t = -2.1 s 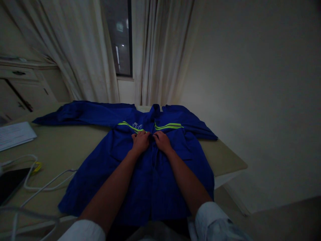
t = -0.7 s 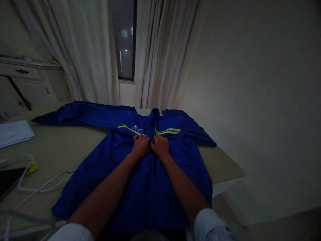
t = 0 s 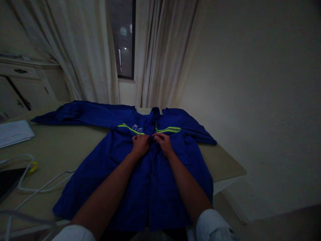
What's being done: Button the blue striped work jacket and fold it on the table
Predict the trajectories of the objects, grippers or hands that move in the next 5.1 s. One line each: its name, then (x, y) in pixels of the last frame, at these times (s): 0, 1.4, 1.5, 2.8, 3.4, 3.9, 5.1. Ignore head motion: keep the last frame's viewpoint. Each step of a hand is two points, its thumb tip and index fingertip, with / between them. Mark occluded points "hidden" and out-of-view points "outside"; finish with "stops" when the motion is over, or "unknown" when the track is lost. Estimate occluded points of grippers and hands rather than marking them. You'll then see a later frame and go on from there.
right hand: (155, 136)/(153, 136) (153, 137)/(153, 138) (154, 138)/(153, 138) (153, 143)/(152, 142) (155, 140)/(154, 140) (154, 141)/(154, 141) (159, 137)/(159, 137)

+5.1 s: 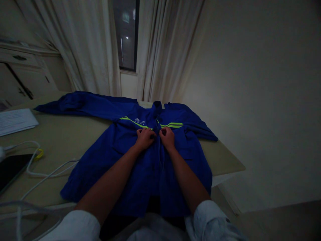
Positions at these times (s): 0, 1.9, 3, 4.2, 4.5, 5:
blue work jacket with green stripes: (156, 146) (150, 139) (150, 138) (154, 144) stops
left hand: (153, 138)/(155, 137) (153, 93)/(152, 94) (157, 116)/(158, 111) (149, 168)/(151, 167) (153, 162)/(154, 166) (154, 163)/(155, 165)
right hand: (160, 131)/(160, 131) (155, 127)/(155, 124) (153, 129)/(152, 127) (161, 165)/(159, 164) (163, 162)/(162, 160) (159, 162)/(158, 161)

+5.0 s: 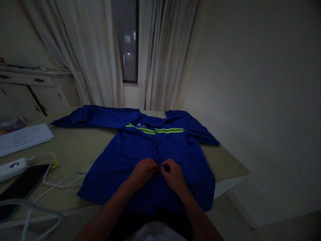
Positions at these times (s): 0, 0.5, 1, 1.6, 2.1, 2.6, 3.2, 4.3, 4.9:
left hand: (157, 169)/(159, 171) (156, 170)/(157, 170) (157, 165)/(157, 166) (158, 162)/(157, 161) (157, 165)/(157, 164) (158, 165)/(159, 165) (158, 164)/(158, 164) (161, 163)/(159, 160) (162, 165)/(159, 160)
right hand: (162, 168)/(161, 167) (161, 170)/(158, 170) (162, 166)/(159, 167) (161, 161)/(160, 162) (161, 163)/(161, 158) (162, 162)/(161, 159) (161, 163)/(161, 160) (162, 164)/(162, 160) (163, 171)/(163, 164)

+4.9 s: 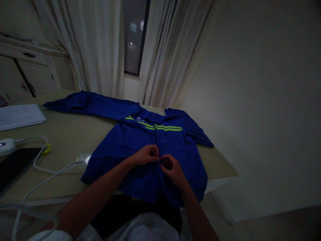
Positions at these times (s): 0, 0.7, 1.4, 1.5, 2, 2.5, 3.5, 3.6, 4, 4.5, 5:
left hand: (160, 161)/(157, 156) (161, 160)/(157, 155) (161, 161)/(156, 152) (161, 161)/(155, 153) (162, 160)/(157, 153) (162, 157)/(155, 151) (160, 158)/(155, 151) (160, 158)/(155, 151) (151, 150)/(153, 145) (150, 142)/(150, 140) (154, 149)/(155, 148)
right hand: (161, 167)/(161, 160) (161, 165)/(163, 160) (164, 165)/(164, 161) (164, 165)/(163, 162) (163, 164)/(161, 163) (163, 161)/(162, 162) (159, 165)/(158, 165) (159, 166)/(158, 165) (156, 152)/(156, 148) (157, 148)/(157, 143) (161, 145)/(163, 139)

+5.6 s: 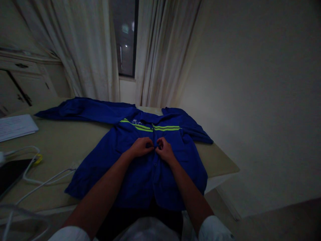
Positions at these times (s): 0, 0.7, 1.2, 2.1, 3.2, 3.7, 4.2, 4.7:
left hand: (152, 148)/(153, 148) (152, 148)/(153, 147) (152, 147)/(153, 146) (153, 146)/(154, 146) (156, 145)/(153, 143) (154, 146)/(151, 141) (152, 144)/(152, 142) (150, 149)/(154, 144)

